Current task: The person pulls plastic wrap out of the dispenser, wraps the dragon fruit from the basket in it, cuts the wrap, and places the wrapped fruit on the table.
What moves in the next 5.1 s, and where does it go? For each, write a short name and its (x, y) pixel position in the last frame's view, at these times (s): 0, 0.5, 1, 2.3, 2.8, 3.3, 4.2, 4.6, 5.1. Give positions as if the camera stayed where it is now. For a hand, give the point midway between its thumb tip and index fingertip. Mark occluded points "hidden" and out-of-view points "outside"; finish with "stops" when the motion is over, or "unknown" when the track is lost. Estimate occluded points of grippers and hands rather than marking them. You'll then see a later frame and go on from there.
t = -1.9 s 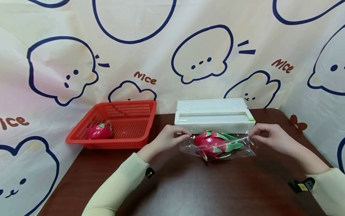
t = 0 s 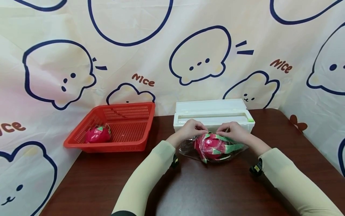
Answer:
left hand: (204, 133) (203, 130) (200, 132) (202, 147) (202, 146) (200, 140) stops
right hand: (213, 134) (214, 132) (219, 131) (216, 139) (215, 138) (215, 138) (215, 135) (215, 136) (220, 137)

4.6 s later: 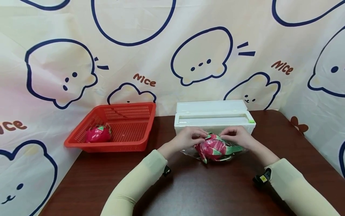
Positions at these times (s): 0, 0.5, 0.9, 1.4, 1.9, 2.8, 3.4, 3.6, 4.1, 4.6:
pink dragon fruit with green leaves: (216, 148) (216, 148) (216, 147) (216, 146) (214, 144) (213, 140) (213, 140) (214, 140) stops
clear plastic wrap sheet: (215, 147) (215, 146) (216, 146) (215, 146) (213, 144) (211, 141) (213, 140) (215, 140) (217, 139) (221, 140)
left hand: (203, 139) (201, 138) (204, 146) (203, 137) (202, 133) (201, 129) (206, 140) stops
right hand: (216, 136) (221, 137) (221, 144) (218, 145) (217, 144) (214, 140) (215, 140) (215, 139) (222, 136) (247, 143)

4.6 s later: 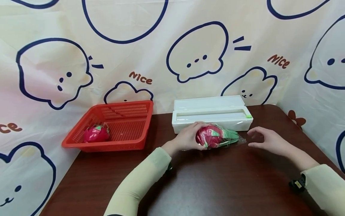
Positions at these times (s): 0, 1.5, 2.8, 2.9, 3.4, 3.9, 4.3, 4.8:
clear plastic wrap sheet: (218, 136) (217, 136) (212, 136) (211, 136) (206, 136) (204, 137) (206, 136) (208, 136)
left hand: (204, 137) (204, 137) (206, 137) (205, 137) (190, 135) (180, 149) (183, 136) (190, 133)
right hand: (244, 139) (234, 133) (211, 134) stops

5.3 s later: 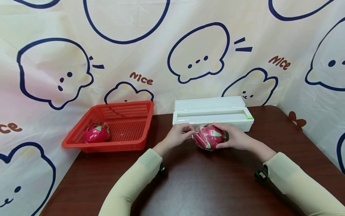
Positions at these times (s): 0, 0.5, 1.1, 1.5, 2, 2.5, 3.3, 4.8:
pink dragon fruit with green leaves: (210, 137) (211, 137) (211, 137) (212, 137) (212, 138) (212, 138) (214, 140) (217, 141)
clear plastic wrap sheet: (209, 137) (210, 136) (211, 136) (212, 136) (212, 137) (212, 138) (214, 139) (220, 139)
left hand: (192, 134) (195, 131) (199, 130) (199, 131) (197, 131) (200, 135) (200, 137) (211, 105)
right hand: (210, 135) (210, 135) (210, 135) (210, 135) (210, 136) (212, 136) (216, 134) (243, 105)

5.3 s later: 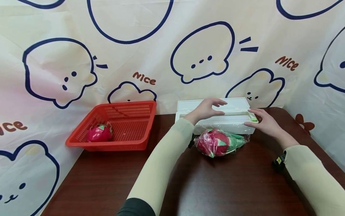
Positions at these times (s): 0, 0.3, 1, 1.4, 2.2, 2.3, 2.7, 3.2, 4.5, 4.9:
small green slide cutter: (253, 119) (253, 119) (253, 119) (253, 119) (253, 119) (253, 119) (252, 119) (254, 119) (235, 120) (228, 121)
left hand: (222, 109) (227, 110) (238, 111) (242, 113) (249, 118) (249, 119) (248, 118) (248, 119) (230, 121) (223, 121)

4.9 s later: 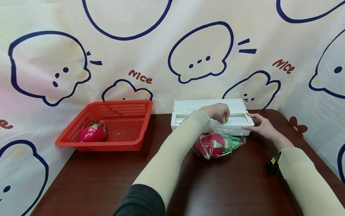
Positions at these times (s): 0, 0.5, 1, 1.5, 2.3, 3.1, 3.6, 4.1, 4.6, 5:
small green slide cutter: (225, 122) (218, 123) (215, 123) (212, 123) (192, 123) (182, 123) (180, 123) (176, 122) stops
left hand: (220, 122) (215, 123) (212, 123) (209, 123) (189, 123) (178, 123) (175, 123) (171, 122) (171, 123) (173, 120)

